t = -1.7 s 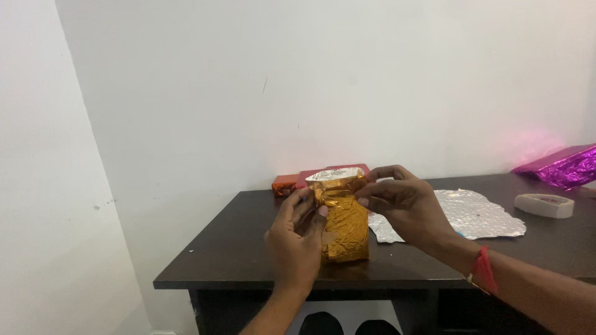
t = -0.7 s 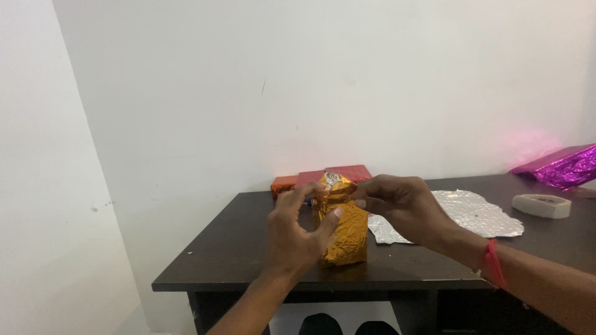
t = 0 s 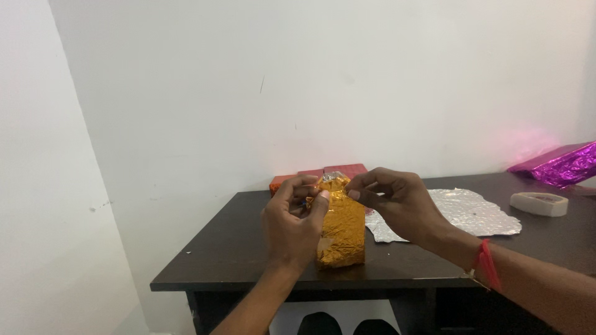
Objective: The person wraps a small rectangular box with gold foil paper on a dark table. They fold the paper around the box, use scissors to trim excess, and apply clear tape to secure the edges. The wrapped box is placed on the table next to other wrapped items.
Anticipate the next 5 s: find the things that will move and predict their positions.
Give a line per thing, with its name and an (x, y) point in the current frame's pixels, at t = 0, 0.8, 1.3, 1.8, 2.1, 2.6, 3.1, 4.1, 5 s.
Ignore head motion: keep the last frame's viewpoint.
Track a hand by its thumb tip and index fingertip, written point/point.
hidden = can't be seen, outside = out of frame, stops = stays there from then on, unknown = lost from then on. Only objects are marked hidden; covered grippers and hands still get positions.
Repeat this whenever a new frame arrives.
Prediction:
left hand: (323, 196)/(317, 182) (322, 194)/(302, 173) (324, 195)/(315, 177) (322, 191)/(320, 192) (321, 189)/(321, 195) (334, 189)/(329, 199) (326, 188)/(331, 188) (330, 191)/(331, 205) (337, 183)/(341, 204)
right hand: (354, 196)/(350, 192) (348, 189)/(345, 182) (345, 186)/(342, 185) (348, 181)/(344, 180) (363, 192)/(358, 188) (354, 187)/(349, 184) (355, 187)/(352, 182) (354, 189)/(350, 180) (343, 197)/(343, 193)

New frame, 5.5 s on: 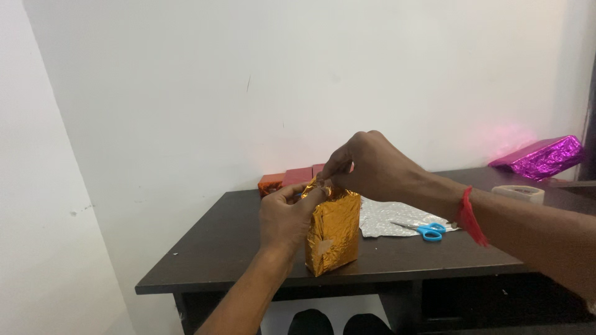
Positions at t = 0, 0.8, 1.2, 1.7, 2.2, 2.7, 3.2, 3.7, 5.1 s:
left hand: (327, 191)/(319, 192) (334, 192)/(317, 181) (335, 195)/(317, 181) (335, 194)/(327, 192) (337, 195)/(328, 192) (335, 198)/(329, 192) (327, 192)/(328, 197) (323, 190)/(331, 196) (319, 190)/(334, 191)
right hand: (335, 181)/(326, 176) (331, 184)/(321, 147) (337, 168)/(335, 127) (334, 179)/(321, 134) (331, 188)/(314, 143) (330, 190)/(308, 149) (328, 187)/(306, 145) (329, 195)/(297, 139) (327, 194)/(301, 124)

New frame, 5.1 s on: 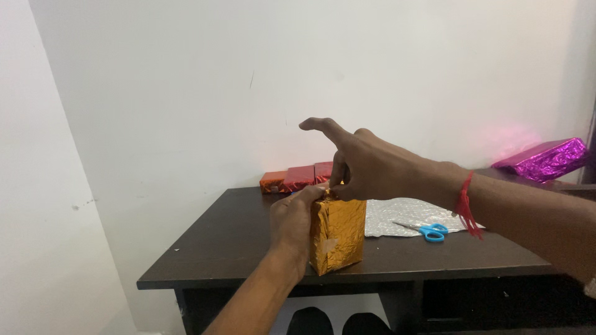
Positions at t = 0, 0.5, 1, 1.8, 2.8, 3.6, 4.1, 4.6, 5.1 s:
left hand: (321, 190)/(336, 190) (329, 189)/(338, 190) (330, 192)/(337, 198) (329, 191)/(328, 185) (323, 182)/(330, 194) (336, 188)/(333, 185) (331, 192)/(331, 186) (346, 212)/(334, 179) (346, 212)/(335, 182)
right hand: (329, 193)/(305, 123) (332, 193)/(308, 126) (334, 194)/(314, 123) (336, 196)/(314, 128) (336, 189)/(312, 123) (343, 187)/(310, 143) (341, 188)/(311, 151) (339, 189)/(316, 168) (343, 175)/(324, 153)

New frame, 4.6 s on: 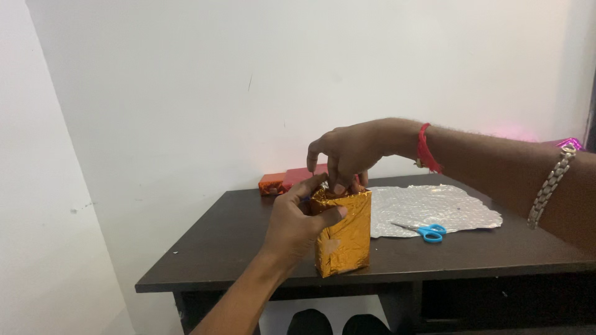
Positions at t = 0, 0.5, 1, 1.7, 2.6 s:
left hand: (346, 212)/(334, 180) (346, 213)/(334, 182) (347, 214)/(330, 178) (343, 213)/(325, 176) (319, 189)/(317, 189)
right hand: (339, 190)/(316, 169) (342, 176)/(323, 155) (340, 188)/(320, 170) (340, 178)/(320, 158) (354, 191)/(354, 192)

